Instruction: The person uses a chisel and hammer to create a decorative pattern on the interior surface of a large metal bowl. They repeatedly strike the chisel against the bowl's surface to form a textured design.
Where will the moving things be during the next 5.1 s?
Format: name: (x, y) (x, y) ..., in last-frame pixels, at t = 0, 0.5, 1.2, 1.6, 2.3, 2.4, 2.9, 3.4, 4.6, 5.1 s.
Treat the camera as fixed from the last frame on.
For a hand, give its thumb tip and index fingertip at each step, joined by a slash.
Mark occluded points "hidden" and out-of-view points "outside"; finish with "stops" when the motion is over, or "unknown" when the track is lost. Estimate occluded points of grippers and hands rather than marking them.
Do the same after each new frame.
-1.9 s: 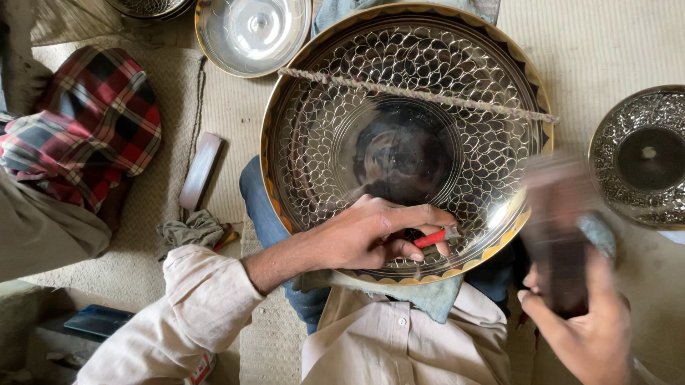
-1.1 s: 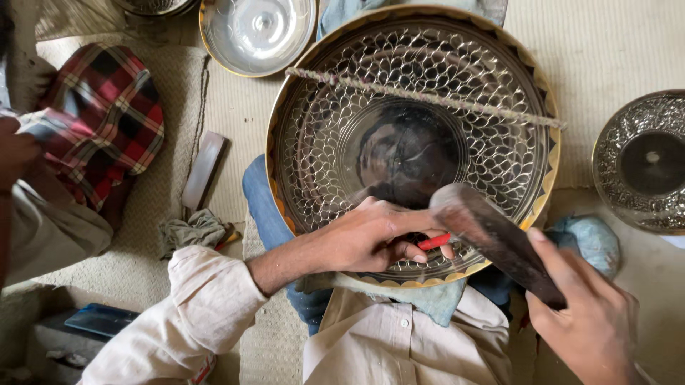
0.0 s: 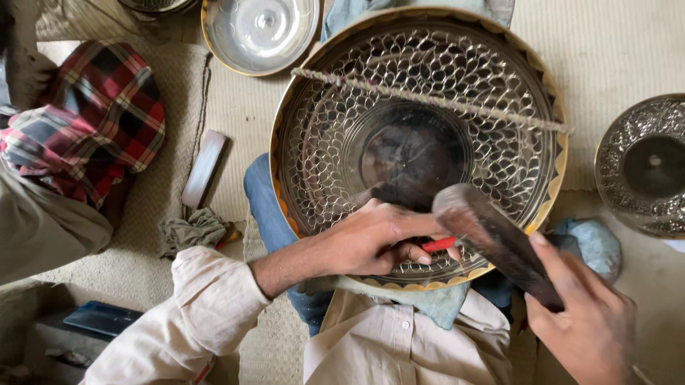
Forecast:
red-handled metal chisel: (441, 244) (447, 243) (444, 244) (442, 235) (445, 233) (440, 236) (446, 236) (437, 208) (446, 227) (446, 227)
dark wooden block mallet: (499, 245) (529, 245) (584, 230) (617, 275) (605, 214) (501, 232) (537, 230) (582, 235) (563, 220) (611, 206)
left hand: (426, 258)/(467, 226) (419, 256)/(464, 229) (419, 258)/(467, 225) (430, 253)/(461, 221) (422, 250)/(466, 218) (414, 249)/(465, 220) (421, 251)/(470, 218) (429, 228)/(459, 199) (417, 238)/(465, 212) (425, 243)/(462, 213)
right hand: (534, 289)/(544, 241) (526, 287)/(569, 234) (536, 294)/(585, 233) (546, 281)/(602, 249) (529, 275)/(600, 204) (536, 281)/(545, 223) (534, 279)/(572, 217) (525, 274)/(594, 230) (531, 275)/(586, 213) (534, 264)/(602, 203)

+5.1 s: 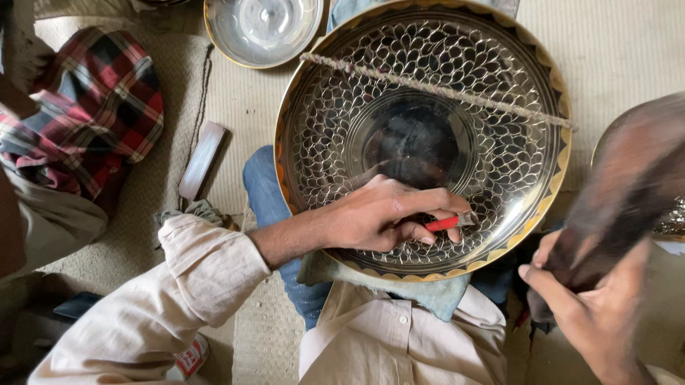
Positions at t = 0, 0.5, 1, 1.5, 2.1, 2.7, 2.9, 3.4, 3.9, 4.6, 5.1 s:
red-handled metal chisel: (448, 222) (451, 223) (444, 226) (437, 175) (437, 199) (441, 204) stops
dark wooden block mallet: (610, 205) (605, 199) (499, 222) (614, 262) (624, 279) (507, 193) (534, 186) (504, 196) (569, 179) (616, 166) (625, 171)
left hand: (427, 238)/(465, 208) (424, 235)/(470, 204) (423, 235)/(475, 204) (427, 201)/(449, 158) (426, 222)/(451, 186) (428, 220)/(459, 187) (425, 215)/(459, 187) (429, 218)/(462, 188) (436, 222)/(465, 185) stops
right hand: (533, 261)/(600, 202) (534, 252)/(568, 229) (535, 269)/(545, 221) (514, 261)/(552, 249) (574, 269)/(592, 264) (542, 253)/(560, 195) (543, 248)/(564, 199) (542, 249)/(552, 186) (534, 244)/(564, 196) (541, 242)/(621, 166) (543, 239)/(583, 204)

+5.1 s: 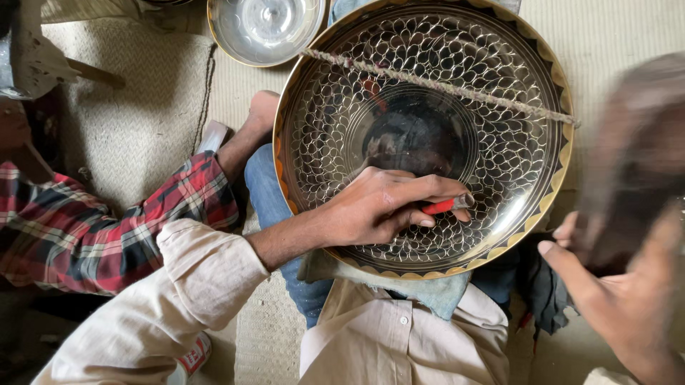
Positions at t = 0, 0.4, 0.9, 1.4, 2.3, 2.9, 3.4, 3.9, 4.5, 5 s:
red-handled metal chisel: (446, 204) (440, 206) (440, 203) (439, 201) (435, 204) stops
dark wooden block mallet: (632, 171) (500, 203) (516, 200) (555, 190) (511, 201) (588, 173) (499, 209) (631, 170) (561, 191) (575, 185)
left hand: (434, 223)/(466, 187) (432, 224)/(463, 184) (432, 223)/(463, 183) (431, 223)/(460, 182) (426, 222)/(457, 188) (428, 225)/(453, 186) (426, 225)/(459, 188) (429, 223)/(461, 190) (425, 224)/(458, 189) (419, 223)/(457, 191)
right hand: (547, 240)/(588, 205) (547, 255)/(547, 194) (547, 252)/(571, 183) (538, 256)/(582, 184) (541, 250)/(572, 178) (540, 244)/(598, 169) (552, 260)/(552, 204) (545, 237)/(619, 168) (539, 248)/(585, 173) (542, 246)/(584, 188)

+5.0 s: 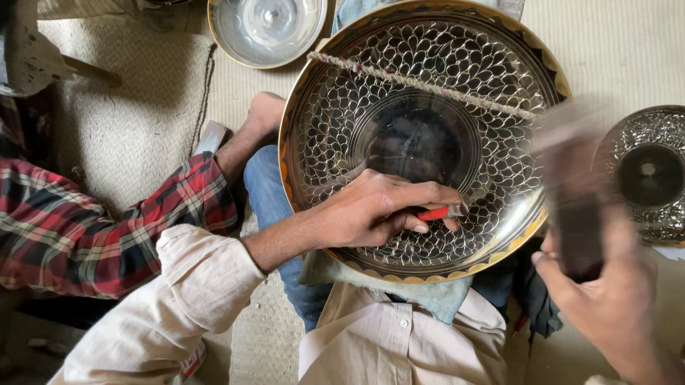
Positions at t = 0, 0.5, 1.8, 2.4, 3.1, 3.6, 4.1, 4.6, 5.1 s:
red-handled metal chisel: (440, 213) (438, 184) (464, 226) (464, 227) (465, 226) (466, 224) (461, 224) (454, 190) (458, 199)
dark wooden block mallet: (573, 192) (613, 245) (631, 227) (620, 214) (635, 224) (609, 213) (523, 225) (597, 237) (663, 203)
left hand: (421, 227)/(460, 196) (430, 209)/(451, 169) (424, 227)/(486, 216) (427, 228)/(492, 210) (437, 232)/(496, 210) (438, 230)/(494, 205) (444, 231)/(491, 205) (444, 209)/(467, 167) (442, 215)/(467, 182)
right hand: (540, 251)/(582, 195) (524, 270)/(594, 243) (538, 274)/(607, 239) (534, 267)/(590, 230) (549, 268)/(634, 205) (552, 265)/(589, 229) (559, 276)/(578, 227) (503, 266)/(547, 245) (571, 261)/(625, 245)

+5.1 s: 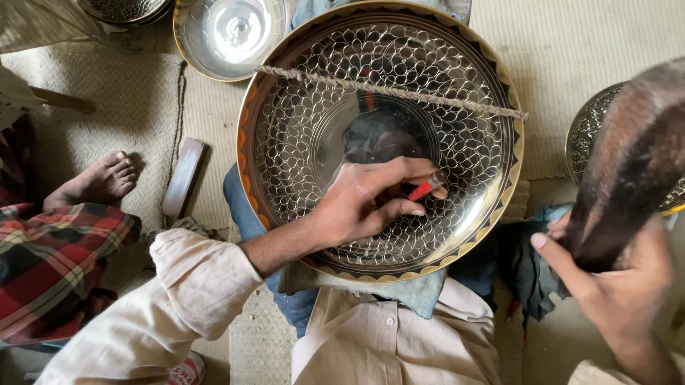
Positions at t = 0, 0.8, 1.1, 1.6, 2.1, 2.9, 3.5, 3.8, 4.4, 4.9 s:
red-handled metal chisel: (426, 187) (428, 185) (430, 184) (427, 187) (429, 188) (429, 193) (430, 194) (424, 196) (401, 179) (404, 193)
dark wooden block mallet: (624, 171) (518, 169) (561, 146) (507, 179) (587, 153) (541, 183) (536, 192) (513, 205) (583, 225) (596, 225)
left hand: (414, 204)/(432, 169) (414, 201)/(443, 160) (415, 201)/(442, 162) (419, 206)/(446, 161) (419, 211)/(443, 169) (413, 206)/(444, 170) (413, 207)/(444, 173) (420, 209)/(444, 174) (400, 204)/(417, 163) (385, 202)/(416, 182)
right hand: (545, 237)/(594, 216) (539, 226)/(572, 149) (541, 226)/(572, 159) (543, 232)/(557, 162) (535, 230)/(562, 174) (534, 238)/(582, 161) (541, 244)/(576, 173) (554, 253)/(554, 185) (508, 252)/(553, 227) (531, 247)/(591, 229)

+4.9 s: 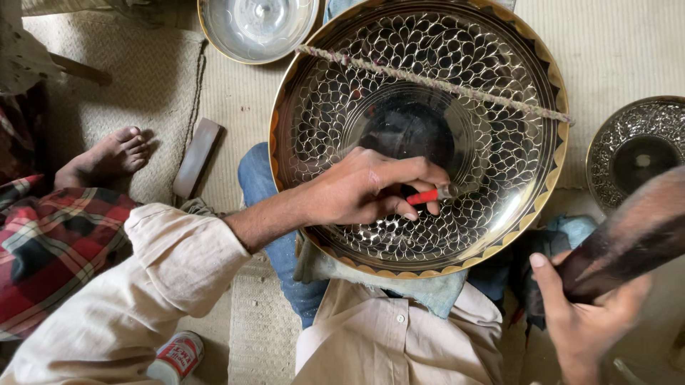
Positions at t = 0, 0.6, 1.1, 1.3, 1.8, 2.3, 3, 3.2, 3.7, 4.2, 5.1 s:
red-handled metal chisel: (429, 195) (433, 198) (432, 197) (432, 199) (433, 198) (425, 201) (429, 206) (431, 207) (426, 209) (423, 192) (419, 230)
dark wooden block mallet: (619, 244) (509, 215) (534, 205) (529, 207) (594, 184) (505, 212) (540, 212) (538, 216) (515, 225) (575, 238) (531, 252)
left hand: (408, 201)/(444, 184) (408, 204)/(454, 184) (400, 206)/(449, 184) (394, 206)/(443, 192) (389, 207)/(449, 190) (397, 208)/(454, 189) (392, 211)/(450, 198) (380, 212)/(445, 204) (381, 212)/(454, 199) (396, 205)/(445, 185) (389, 247)/(436, 209)
right hand: (547, 260)/(613, 247) (531, 266)/(554, 214) (529, 258)/(580, 197) (533, 255)/(582, 202) (534, 254)/(603, 188) (545, 256)/(552, 201) (532, 259)/(575, 197) (536, 260)/(579, 202) (542, 266)/(561, 214) (531, 267)/(571, 246) (502, 327)/(531, 267)

